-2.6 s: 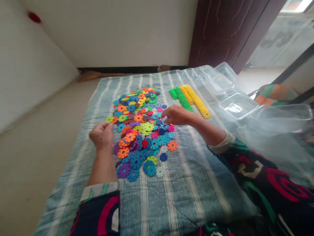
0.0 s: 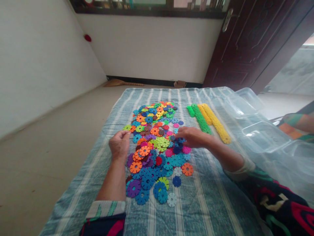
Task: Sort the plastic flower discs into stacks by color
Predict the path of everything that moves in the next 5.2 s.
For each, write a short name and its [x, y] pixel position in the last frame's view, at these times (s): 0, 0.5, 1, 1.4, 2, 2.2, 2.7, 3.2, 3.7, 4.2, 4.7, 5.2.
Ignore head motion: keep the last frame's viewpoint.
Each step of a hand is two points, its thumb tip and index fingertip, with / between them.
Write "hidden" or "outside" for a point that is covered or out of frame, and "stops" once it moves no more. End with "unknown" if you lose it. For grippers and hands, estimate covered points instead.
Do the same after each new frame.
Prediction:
blue flower disc: [180, 140] [186, 125] [186, 121] [185, 128] [181, 128] [182, 127] [180, 105] [180, 106] stops
right hand: [184, 142]/[176, 142] [186, 128]/[183, 125] [187, 124]/[183, 122] [186, 130]/[181, 127] [184, 132]/[181, 130] [185, 129]/[181, 127] [182, 109]/[179, 106] [181, 109]/[178, 106] stops

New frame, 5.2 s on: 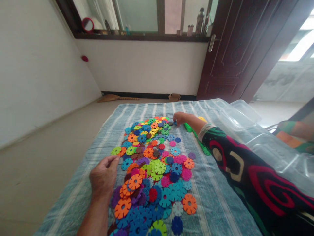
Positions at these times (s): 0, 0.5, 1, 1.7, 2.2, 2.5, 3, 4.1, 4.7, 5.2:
right hand: [179, 127]/[175, 123] [179, 127]/[175, 124] [180, 127]/[176, 123] [177, 124]/[174, 119] [180, 126]/[176, 122] [180, 125]/[176, 120] [181, 126]/[176, 121] [183, 127]/[177, 122] [182, 126]/[177, 123] [183, 121]/[176, 117]

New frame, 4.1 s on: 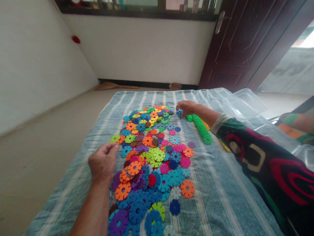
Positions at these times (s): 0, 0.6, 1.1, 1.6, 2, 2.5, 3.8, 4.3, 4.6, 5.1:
left hand: [117, 145]/[116, 145] [118, 146]/[116, 144] [118, 145]/[116, 144] [118, 145]/[116, 144] [117, 145]/[116, 144] [117, 145]/[116, 145] [118, 146]/[120, 145] stops
right hand: [182, 117]/[176, 111] [182, 115]/[177, 112] [182, 111]/[175, 106] [180, 112]/[175, 109] [178, 115]/[174, 112] [176, 116]/[174, 115] [155, 173]/[153, 172] [153, 205]/[149, 195] [139, 226]/[140, 200] [146, 213]/[146, 196]

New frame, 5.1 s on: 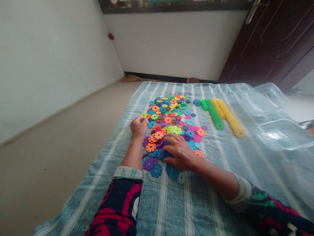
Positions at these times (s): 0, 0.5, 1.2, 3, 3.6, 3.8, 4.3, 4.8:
blue flower disc: [167, 154] [170, 155] [190, 124] [195, 100] stops
right hand: [164, 162]/[164, 153] [164, 160]/[166, 156] [185, 127]/[184, 127] [197, 105]/[194, 100] [200, 96]/[198, 95] [196, 103]/[195, 105] [182, 133]/[182, 135] [173, 146]/[172, 145]

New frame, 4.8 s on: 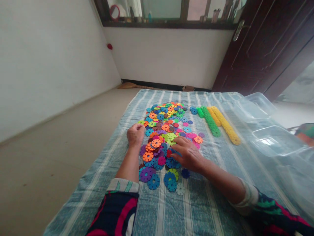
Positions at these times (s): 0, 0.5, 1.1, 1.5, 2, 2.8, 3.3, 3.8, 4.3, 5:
blue flower disc: [173, 151] [175, 151] [175, 147] [184, 136] [195, 109] [194, 109] [194, 109] [194, 109] hidden hidden
blue flower disc: hidden hidden hidden hidden [171, 161] [171, 161] [171, 161] [171, 161] [194, 111] [193, 111]
right hand: [171, 155]/[171, 153] [171, 156]/[171, 150] [173, 149]/[176, 149] [181, 136]/[181, 139] [199, 108]/[198, 113] [194, 114]/[193, 117] [172, 161]/[173, 157] [169, 165]/[169, 160] [196, 112]/[195, 113] [196, 109]/[194, 109]

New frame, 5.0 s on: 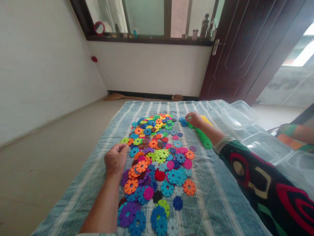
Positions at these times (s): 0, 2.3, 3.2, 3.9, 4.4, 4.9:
small green flower disc: hidden hidden hidden [174, 142] [191, 124] [191, 124]

